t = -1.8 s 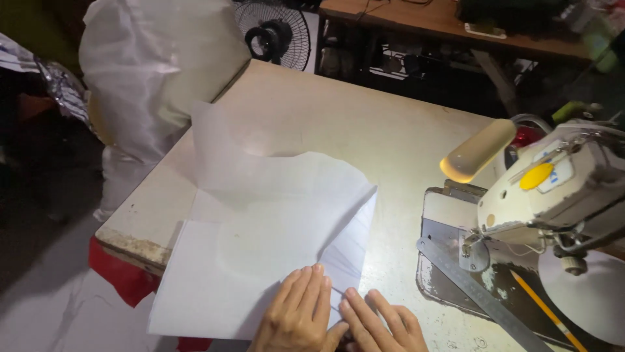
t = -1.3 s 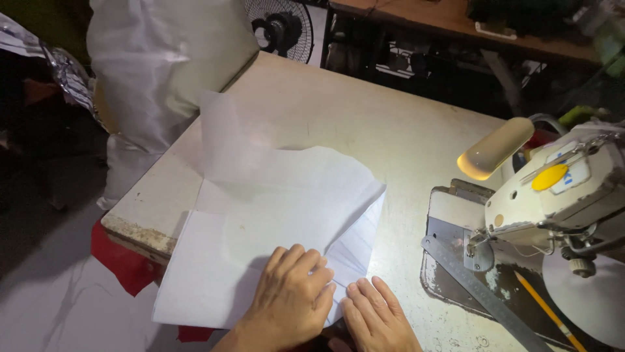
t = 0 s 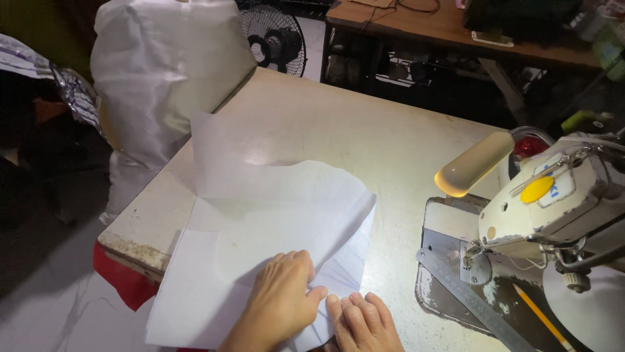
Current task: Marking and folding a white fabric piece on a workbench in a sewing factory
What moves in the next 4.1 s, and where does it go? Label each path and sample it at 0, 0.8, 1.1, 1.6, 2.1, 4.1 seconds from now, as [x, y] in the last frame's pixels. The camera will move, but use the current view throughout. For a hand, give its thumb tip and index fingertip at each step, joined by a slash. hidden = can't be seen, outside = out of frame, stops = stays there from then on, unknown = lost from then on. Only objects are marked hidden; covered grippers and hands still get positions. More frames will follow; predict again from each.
white pleated fabric piece: [266, 237] [263, 237] [262, 237] [261, 236] [260, 237] [252, 219]
left hand: [323, 291]/[309, 280] [319, 292]/[298, 289] [312, 291]/[292, 284] [310, 292]/[292, 285] [311, 291]/[292, 286] [278, 245]/[292, 231]
right hand: [326, 340]/[332, 298] [358, 326]/[356, 320] [361, 324]/[356, 314] [357, 327]/[348, 303] [356, 318]/[345, 307] [265, 290]/[278, 285]

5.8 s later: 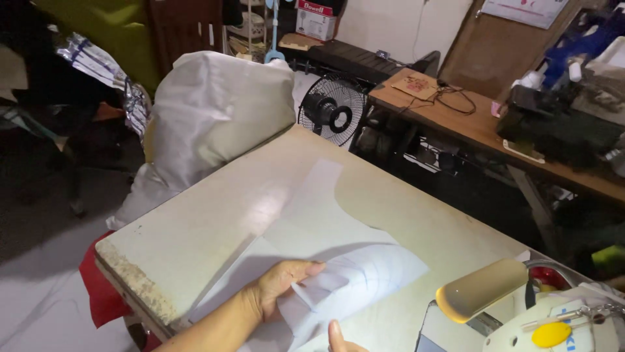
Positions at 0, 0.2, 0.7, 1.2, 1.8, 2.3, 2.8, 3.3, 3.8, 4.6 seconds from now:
white pleated fabric piece: [317, 262] [316, 256] [316, 261] [301, 292] [302, 293] [301, 293] stops
left hand: [324, 267]/[340, 283] [322, 263]/[332, 275] [339, 294]/[344, 299] outside outside outside outside outside outside outside

